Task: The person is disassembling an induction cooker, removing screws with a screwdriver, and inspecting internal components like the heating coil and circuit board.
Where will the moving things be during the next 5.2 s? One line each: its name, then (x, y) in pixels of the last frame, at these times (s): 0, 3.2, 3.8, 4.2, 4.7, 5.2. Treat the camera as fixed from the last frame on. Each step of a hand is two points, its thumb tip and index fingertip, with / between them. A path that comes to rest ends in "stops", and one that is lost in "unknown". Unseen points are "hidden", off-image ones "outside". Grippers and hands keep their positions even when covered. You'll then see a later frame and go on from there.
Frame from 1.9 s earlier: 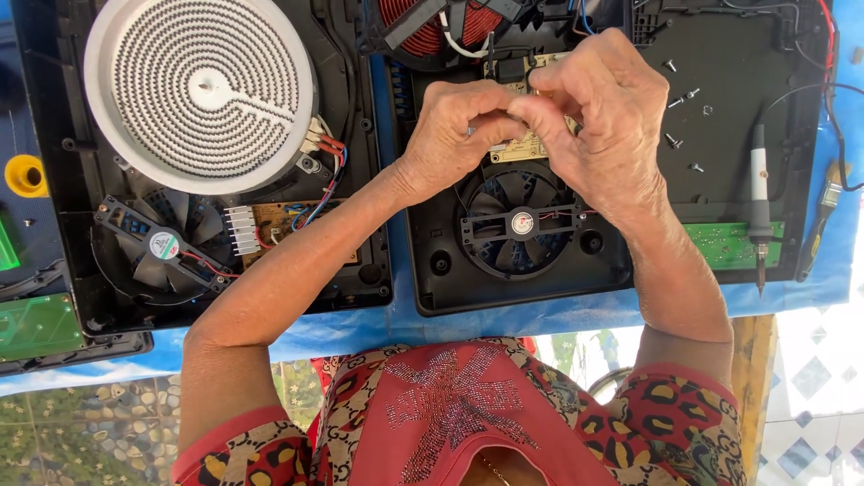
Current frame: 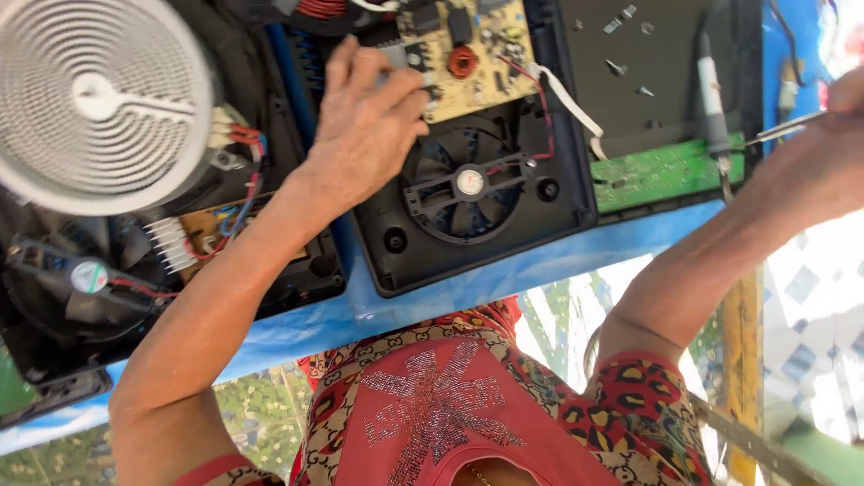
round copper induction coil in black frame: (321, 7) hidden hidden outside outside outside
slim metal screwdriver with brass cap: (799, 124) (685, 64) (562, 23) (546, 75) (542, 89) (539, 99)
left hand: (417, 116)/(418, 95) outside (440, 2)/outside (447, 41)/(473, 13) (445, 38)/(473, 19) (446, 39)/(468, 18)
right hand: outside/(838, 117) (661, 62)/(669, 60) (500, 17)/outside (491, 90)/(503, 91) (503, 93)/(478, 80) (502, 98)/(493, 92)

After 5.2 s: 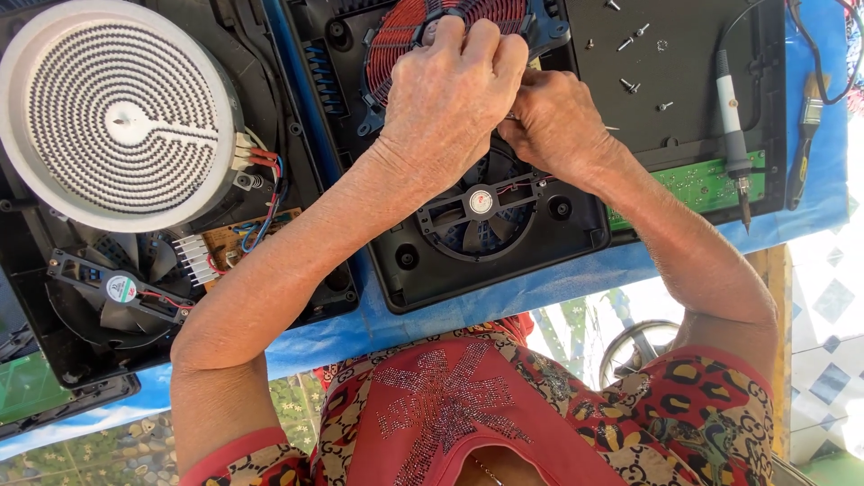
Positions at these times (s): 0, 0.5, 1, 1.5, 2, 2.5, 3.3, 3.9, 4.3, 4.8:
round copper induction coil in black frame: (443, 34) (443, 39) (451, 59) (449, 59) (443, 77) (450, 84) (453, 92) (457, 95) stops
slim metal screwdriver with brass cap: (556, 123) (570, 129) (617, 119) (613, 124) (597, 158) (603, 164) (614, 154) stops
left hand: (471, 68)/(492, 50) (478, 78)/(491, 71) (499, 102)/(504, 107) (441, 15)/(427, 11) (445, 16)/outside outside outside outside outside outside
right hand: (521, 122)/(512, 116) (516, 137)/(502, 99) (574, 114)/(569, 101) (554, 110)/(556, 86) (545, 139)/(551, 120) (535, 146)/(547, 103) (543, 144)/(540, 107) (554, 136)/(552, 106) (556, 141)/(549, 111) (555, 140)/(552, 116)

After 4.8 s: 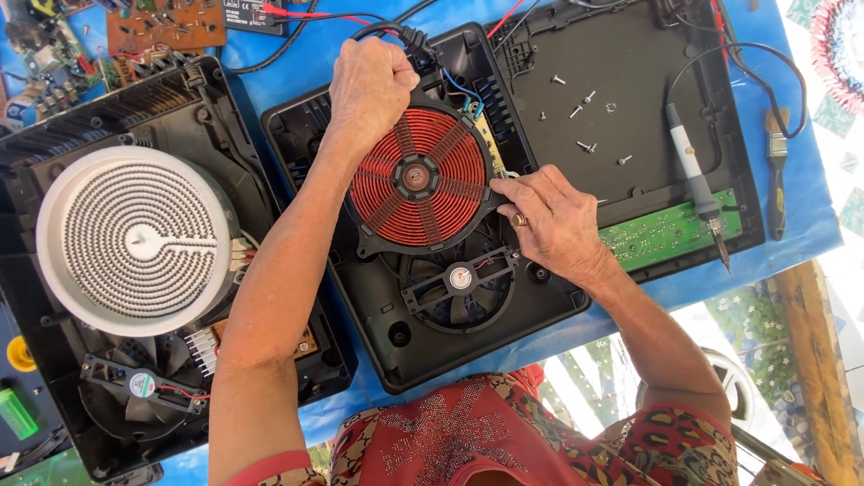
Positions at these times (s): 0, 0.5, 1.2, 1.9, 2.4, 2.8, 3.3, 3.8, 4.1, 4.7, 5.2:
slim metal screwdriver with brass cap: (560, 211) (563, 208) (559, 207) (564, 206) (587, 202) (689, 160) (621, 92) (611, 80) (545, 43) (476, 65) (484, 55)
left hand: (401, 79)/(409, 82) (405, 80)/(410, 88) (406, 78)/(409, 87) (418, 116)/(414, 78) (426, 113)/(418, 82) (424, 118)/(418, 80) stops
right hand: (507, 199)/(497, 181) (507, 206)/(506, 197) (506, 206)/(508, 197) (510, 207)/(514, 192) (527, 194)/(526, 193) (643, 153)/(642, 145) (562, 85)/(566, 74) (572, 78)/(570, 62) (490, 57)/(484, 50) (416, 80)/(420, 78) (420, 71)/(430, 67)

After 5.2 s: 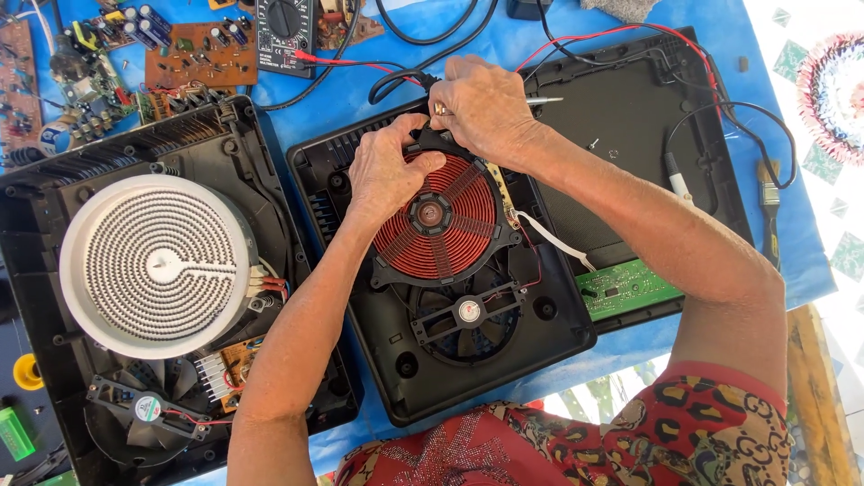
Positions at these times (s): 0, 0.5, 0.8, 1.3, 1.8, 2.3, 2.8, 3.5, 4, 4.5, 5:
slim metal screwdriver with brass cap: (497, 104) (466, 94) (456, 96) (486, 96) (486, 99) (487, 94) (488, 86) (489, 92) (489, 90) (475, 102) (483, 103)
left hand: (438, 163)/(427, 123) (439, 164)/(427, 133) (442, 164)/(431, 134) (439, 160)/(433, 126) (439, 157)/(432, 125) (440, 148)/(426, 117) (440, 152)/(430, 116) (427, 147)/(433, 119) stops
right hand: (439, 117)/(448, 113) (425, 120)/(433, 106) (425, 121)/(435, 106) (431, 115)/(443, 113) (427, 115)/(442, 108) (432, 104)/(437, 102) (425, 106)/(436, 91) (430, 109)/(439, 98) (429, 113)/(441, 98) (440, 115)/(439, 111) (429, 116)/(436, 105)

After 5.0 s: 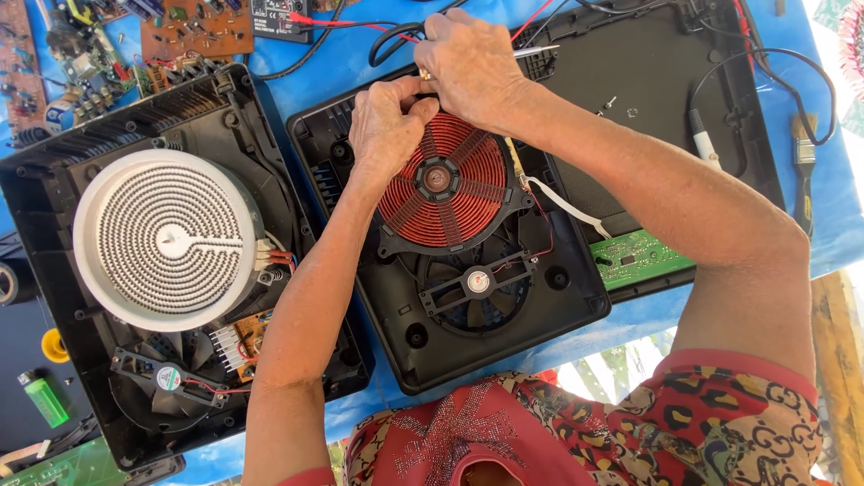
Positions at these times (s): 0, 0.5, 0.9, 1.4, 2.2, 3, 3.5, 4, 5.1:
slim metal screwdriver with brass cap: (489, 61) (493, 68) (500, 58) (500, 61) (452, 37) (439, 41) (432, 46) (425, 44) (431, 47)
right hand: (431, 78)/(438, 65) (434, 70)/(442, 72) (445, 69)/(449, 75) (442, 77)/(443, 81) (442, 46)/(447, 24) (417, 34)/(427, 30) (412, 28)/(418, 12) (401, 40)/(377, 33) (379, 33)/(382, 20)

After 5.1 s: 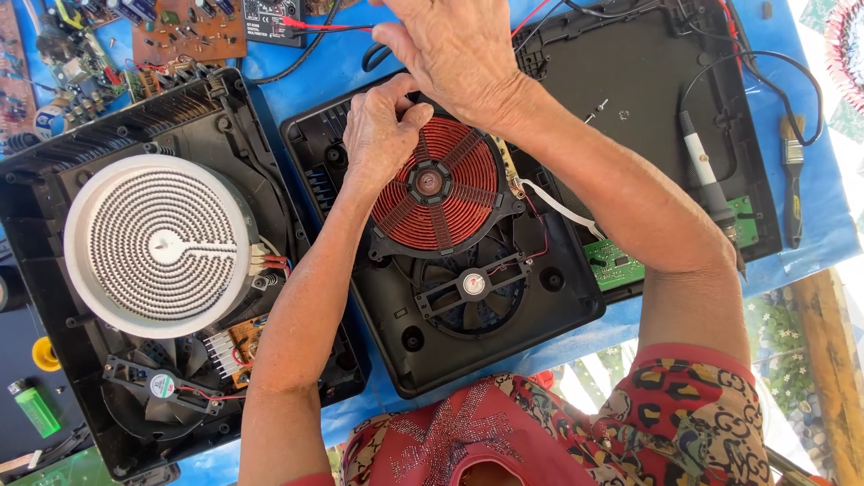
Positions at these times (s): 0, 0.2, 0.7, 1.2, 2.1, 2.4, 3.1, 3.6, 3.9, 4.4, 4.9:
slim metal screwdriver with brass cap: (427, 47) (426, 51) (444, 51) (443, 50) (447, 61) (469, 55) (569, 211) (570, 219) stops
left hand: (420, 112)/(429, 87) (421, 114)/(428, 86) (419, 114)/(424, 82) (420, 118)/(427, 87) (422, 122)/(426, 119) (419, 121)/(430, 91) (420, 119)/(432, 99) (421, 119)/(433, 101) (419, 120)/(431, 100) stops
right hand: (375, 34)/(378, 21) (409, 40)/(390, 37) (419, 46)/(437, 23) (415, 48)/(437, 28) (421, 61)/(442, 39) (463, 36)/(461, 22) (497, 234)/(480, 190) (502, 227)/(490, 210) stops

